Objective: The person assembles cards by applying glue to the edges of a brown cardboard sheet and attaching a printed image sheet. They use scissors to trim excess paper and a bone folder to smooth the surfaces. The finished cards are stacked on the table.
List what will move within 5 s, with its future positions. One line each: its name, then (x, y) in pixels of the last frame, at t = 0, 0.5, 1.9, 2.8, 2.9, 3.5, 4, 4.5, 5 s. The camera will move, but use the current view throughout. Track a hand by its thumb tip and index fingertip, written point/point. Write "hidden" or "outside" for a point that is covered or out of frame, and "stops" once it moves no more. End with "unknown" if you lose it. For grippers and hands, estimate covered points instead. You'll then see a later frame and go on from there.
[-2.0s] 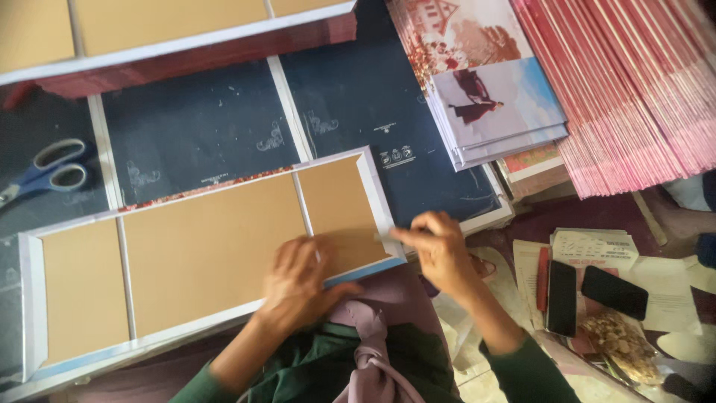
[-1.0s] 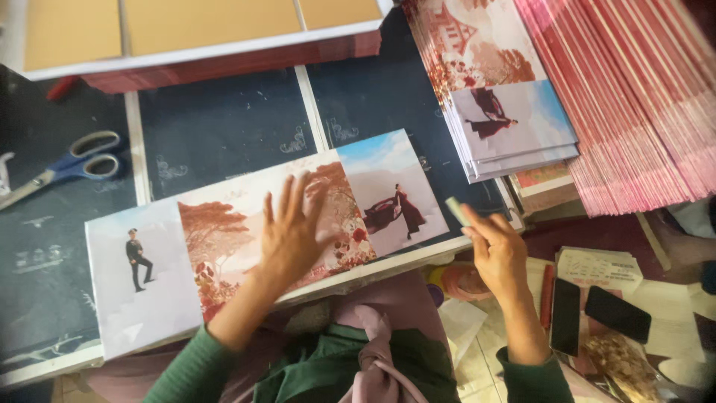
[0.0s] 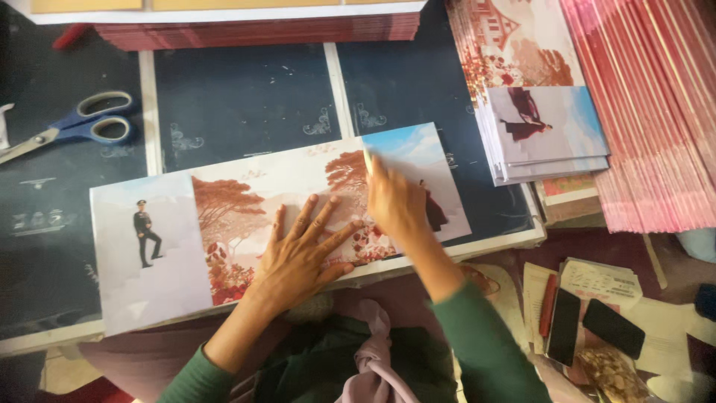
printed tri-fold card with brown cardboard backing: (282, 222) (285, 220) (260, 227) (261, 226) (261, 226) (277, 223) (303, 216) (300, 223) (312, 215)
pale green bone folder: (369, 163) (386, 228) (192, 292) (110, 314) (88, 297) (200, 129) (197, 136) (191, 125) (124, 217)
left hand: (355, 277)/(359, 233) (355, 276)/(358, 231) (132, 259)/(103, 224) outside outside (57, 231)/(76, 199) (132, 184)/(136, 148) (116, 161)/(177, 153) (168, 136)/(202, 175)
right hand: (370, 187)/(374, 162) (388, 258)/(393, 232) (194, 307)/(193, 274) (143, 313)/(109, 322) (134, 285)/(92, 297) (233, 150)/(210, 129) (229, 159)/(209, 138) (222, 149)/(198, 125) (181, 206)/(124, 222)

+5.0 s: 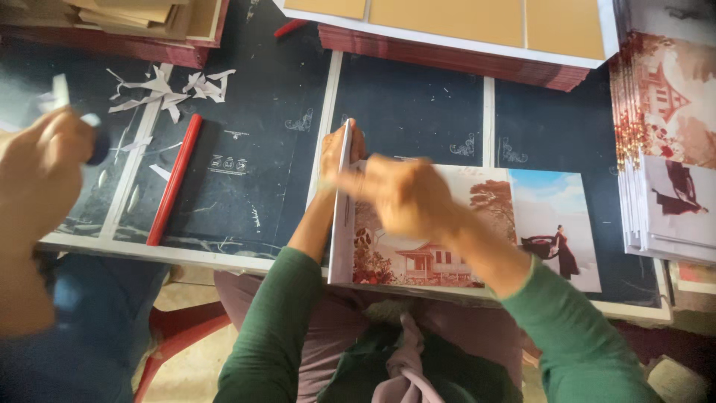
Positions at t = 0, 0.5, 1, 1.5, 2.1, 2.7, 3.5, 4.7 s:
printed tri-fold card with brown cardboard backing: (436, 226) (436, 226) (443, 226) (447, 227) (474, 226) (455, 223) (425, 226) (429, 227)
pale green bone folder: (333, 182) (327, 155) (331, 212) (401, 116) (471, 208) (416, 220) (254, 246) (396, 145)
left hand: (350, 126)/(359, 165) (361, 138)/(368, 163) (363, 136)/(375, 164) (364, 136)/(389, 151) (398, 212)/(388, 176) (325, 175)/(340, 158) (382, 303)/(387, 294) (378, 306)/(397, 283)
right hand: (375, 187)/(333, 187) (369, 168)/(344, 163) (386, 219)/(338, 219) (415, 136)/(399, 112) (453, 233)/(455, 229) (396, 257)/(389, 238) (280, 240)/(252, 253) (422, 166)/(396, 144)

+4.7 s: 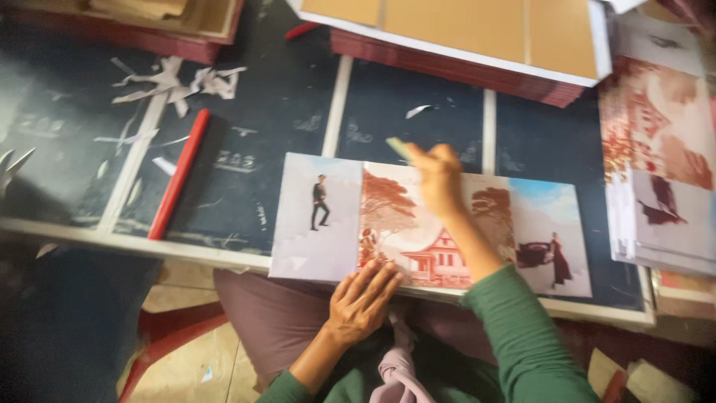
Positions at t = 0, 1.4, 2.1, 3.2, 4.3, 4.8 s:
printed tri-fold card with brown cardboard backing: (436, 228) (420, 247) (681, 175) (683, 156) stops
printed tri-fold card with brown cardboard backing: (453, 25) (453, 25) (453, 25) (461, 10) (460, 172) (437, 168)
pale green bone folder: (401, 149) (583, 251) outside outside (557, 346) (594, 329)
left hand: (384, 305)/(402, 283) (272, 230)/(278, 224) (362, 199)/(366, 179) (538, 67)/(535, 65) (517, 300)/(517, 299) (502, 284)/(505, 284)
right hand: (425, 170)/(402, 147) (561, 262)/(576, 259) outside (711, 319)/(705, 311) (541, 345)/(521, 327) (591, 339)/(579, 317)

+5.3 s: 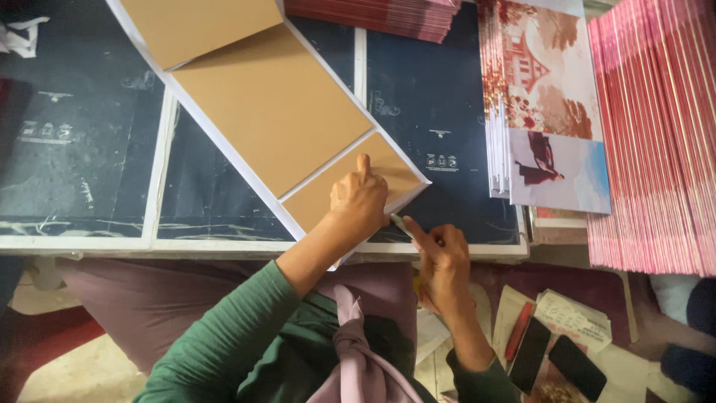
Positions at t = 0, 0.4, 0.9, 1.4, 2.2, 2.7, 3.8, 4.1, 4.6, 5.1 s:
printed tri-fold card with brown cardboard backing: (274, 110) (271, 111) (271, 110) (274, 104) (292, 126) (352, 202) (309, 185) (300, 185) (305, 187) (284, 177)
pale green bone folder: (402, 225) (408, 193) (373, 226) (409, 187) (466, 288) (513, 290) (179, 95) (143, 113) (71, 57) (4, 129)
left hand: (386, 229)/(372, 201) (389, 233)/(369, 197) (364, 252)/(353, 211) (333, 282)/(350, 217) (375, 267)/(357, 219) (229, 106)/(185, 81) (158, 99)/(158, 99) (172, 121)/(152, 102) (206, 139)/(174, 120) (216, 187)/(174, 167)
right hand: (419, 246)/(409, 229) (419, 210)/(408, 203) (401, 249)/(381, 235) (428, 214)/(420, 196) (438, 288)/(450, 282) (483, 290)/(487, 288) (247, 84)/(246, 71) (234, 136)/(220, 119) (177, 76)/(161, 60) (144, 157)/(113, 142)

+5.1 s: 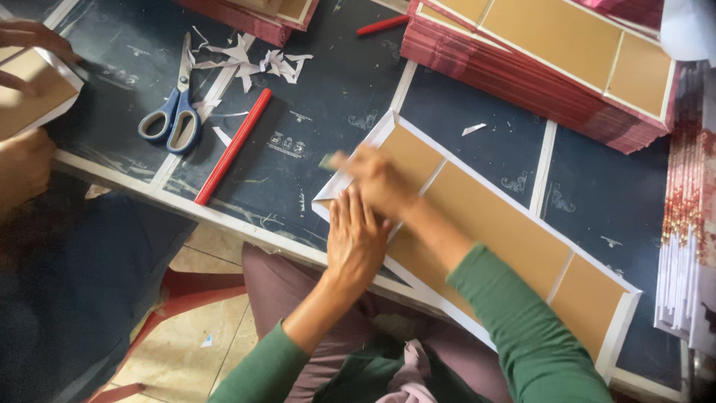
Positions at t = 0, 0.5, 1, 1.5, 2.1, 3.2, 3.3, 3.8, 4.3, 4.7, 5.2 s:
printed tri-fold card with brown cardboard backing: (475, 246) (472, 242) (474, 242) (476, 247) (484, 260) (445, 290) (441, 294) (458, 239) (468, 235) (469, 181) (515, 195)
pale green bone folder: (331, 162) (335, 137) (320, 161) (452, 122) (659, 249) (659, 249) (659, 249) (659, 249) (659, 249) (659, 249) (638, 246)
left hand: (391, 227)/(365, 200) (416, 280)/(388, 242) (414, 282)/(389, 242) (395, 257)/(383, 246) (484, 239)/(488, 194) (463, 233)/(470, 222) (459, 224)/(466, 224) (447, 210)/(451, 167) (461, 170)/(467, 178) (457, 133)/(456, 109) (489, 157)/(493, 163)
right hand: (344, 184)/(329, 167) (358, 151)/(343, 138) (347, 175)/(324, 165) (464, 145)/(453, 130) (542, 272)/(558, 222) (524, 273)/(528, 238) (515, 282)/(518, 242) (528, 225)/(542, 200) (546, 226)/(569, 208) (542, 176)/(567, 152) (621, 230)/(645, 205)

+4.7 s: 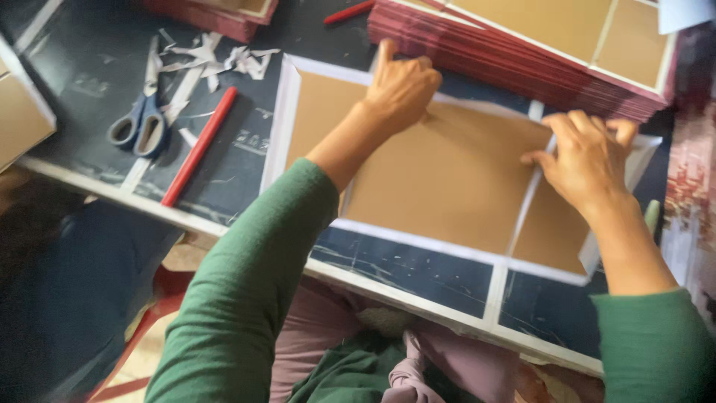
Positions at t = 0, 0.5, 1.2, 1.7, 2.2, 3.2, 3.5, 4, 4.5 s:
printed tri-fold card with brown cardboard backing: (445, 174) (459, 192) (386, 195) (383, 192) (391, 188) (396, 184) (397, 185) (398, 189) (392, 192)
pale green bone folder: (651, 218) (639, 227) (629, 234) (570, 205) (544, 215) (486, 239) (460, 245) (419, 246) (357, 262)
left hand: (429, 123)/(425, 98) (419, 152)/(429, 158) (537, 260)/(524, 201) (527, 243)/(522, 197) (493, 249)/(489, 202) (413, 261)/(408, 226) (390, 271)/(389, 227) (365, 273)/(360, 232) (311, 288)/(312, 236)
right hand: (523, 164)/(549, 137) (578, 225)/(612, 195) (622, 253)/(633, 238) (579, 225)/(574, 211) (555, 249)/(546, 227) (499, 267)/(493, 244) (477, 285)/(468, 260) (433, 286)/(424, 261) (375, 292)/(363, 271)

